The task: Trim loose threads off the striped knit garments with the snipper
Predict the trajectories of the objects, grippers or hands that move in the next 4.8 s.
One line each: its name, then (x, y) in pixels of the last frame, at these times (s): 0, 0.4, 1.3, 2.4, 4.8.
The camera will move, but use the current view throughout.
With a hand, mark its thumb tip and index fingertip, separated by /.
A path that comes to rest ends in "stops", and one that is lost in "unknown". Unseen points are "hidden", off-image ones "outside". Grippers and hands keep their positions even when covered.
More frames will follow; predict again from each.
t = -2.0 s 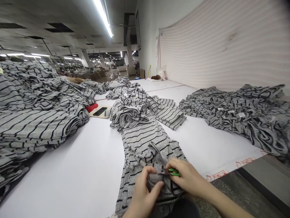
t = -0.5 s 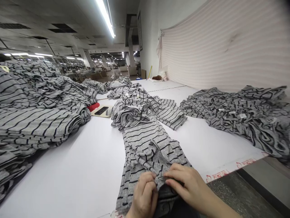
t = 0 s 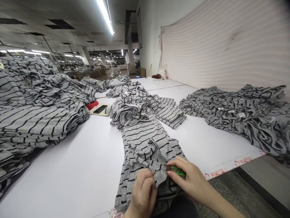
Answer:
green thread snipper: (176, 171) (173, 144) (161, 162) (163, 181) (171, 189)
left hand: (150, 181)/(155, 189) (146, 160)/(147, 159) (141, 192)/(138, 187) (144, 186)/(145, 191) (150, 199)/(156, 199)
right hand: (168, 170)/(165, 167) (164, 142)/(164, 146) (157, 161)/(156, 163) (162, 178)/(156, 174) (163, 197)/(160, 185)

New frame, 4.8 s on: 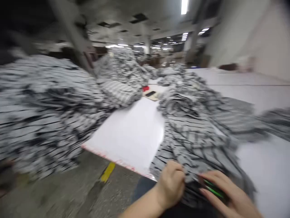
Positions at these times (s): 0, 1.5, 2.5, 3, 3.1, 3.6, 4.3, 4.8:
green thread snipper: (212, 189) (229, 178) (190, 161) (195, 167) (193, 171) (189, 169) (190, 168) (191, 169)
grey striped knit garment: (199, 154) (195, 151) stops
left hand: (183, 178)/(189, 183) (172, 136)/(173, 138) (166, 160)/(163, 153) (168, 161)/(172, 165) (168, 161)/(172, 166) (169, 162)/(172, 167) stops
right hand: (200, 187)/(197, 176) (219, 170)/(220, 163) (189, 161)/(186, 162) (198, 169)/(190, 165) (195, 172)/(188, 169) (184, 167)/(179, 164) (183, 165)/(179, 162) (182, 165)/(178, 163)

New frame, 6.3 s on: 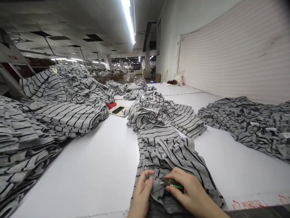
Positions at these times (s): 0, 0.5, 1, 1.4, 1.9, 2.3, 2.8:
green thread snipper: (174, 184) (180, 185) (169, 194) (180, 167) (192, 178) (194, 180) (196, 190)
left hand: (152, 176)/(153, 173) (147, 179)/(148, 177) (152, 157)/(150, 157) (160, 174)/(157, 171) (168, 178)/(170, 179) (170, 185)/(175, 187) (171, 185)/(174, 190)
right hand: (168, 186)/(164, 183) (174, 187)/(171, 182) (172, 192)/(167, 192) (171, 163)/(175, 171) (185, 176)/(185, 179) (197, 179)/(188, 176) (189, 187)/(182, 182)

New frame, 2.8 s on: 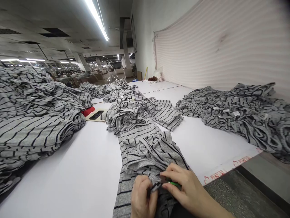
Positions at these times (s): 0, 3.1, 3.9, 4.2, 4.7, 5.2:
green thread snipper: (171, 183) hidden hidden (180, 174) (176, 172) (175, 168)

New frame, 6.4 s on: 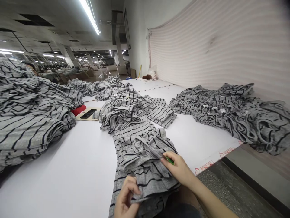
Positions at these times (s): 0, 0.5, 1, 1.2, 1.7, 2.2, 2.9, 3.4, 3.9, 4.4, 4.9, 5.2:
green thread snipper: (169, 160) (176, 135) (168, 140) (167, 126) (175, 165) (187, 149) (184, 169) (181, 170) (179, 163) (174, 165) (175, 161) (181, 168)
grey striped knit garment: (146, 162) (150, 162) (150, 160) (151, 155) (150, 149) (152, 148) (154, 149) (153, 151) (152, 149) (150, 148) (150, 150) (152, 151)
left hand: (140, 197)/(138, 197) (133, 186)/(131, 186) (133, 183)/(134, 185) (135, 176)/(135, 178) (136, 158)/(140, 159) (174, 164)/(169, 159) (164, 171)/(166, 172) (160, 172)/(163, 175) (159, 168)/(159, 163) (159, 160)/(155, 155) (161, 167)/(160, 165) (155, 171)/(161, 178)
right hand: (161, 158)/(163, 162) (169, 133)/(170, 135) (164, 140)/(161, 140) (165, 126)/(164, 127) (170, 164)/(168, 166) (179, 147)/(174, 147) (178, 171)/(173, 163) (176, 171)/(170, 165) (177, 162)/(171, 161) (170, 165)/(166, 161) (173, 163)/(169, 160) (175, 170)/(170, 166)

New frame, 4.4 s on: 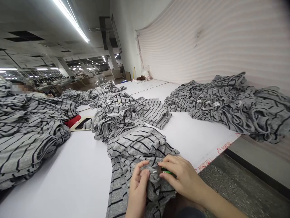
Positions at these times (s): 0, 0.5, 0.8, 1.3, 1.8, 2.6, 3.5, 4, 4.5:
green thread snipper: (167, 172) (169, 167) (174, 175) (175, 175) (169, 128) (145, 192) (162, 166) (160, 178) (161, 175)
grey striped knit garment: (141, 156) (141, 159) (142, 160) (143, 157) (145, 157) (142, 150) (137, 162) stops
left hand: (150, 169)/(148, 162) (153, 176)/(152, 174) (147, 181)/(152, 190) (148, 183)/(150, 191) (130, 163)/(126, 159) (136, 119)/(136, 117) (137, 183)/(143, 185) (135, 183)/(141, 190) (135, 183)/(140, 191)
right hand: (163, 173)/(158, 168) (167, 170)/(162, 167) (168, 178)/(163, 174) (166, 174)/(162, 172) (162, 127)/(161, 129) (143, 199)/(139, 192) (159, 167)/(156, 166) (153, 179)/(148, 174) (153, 179)/(150, 175)

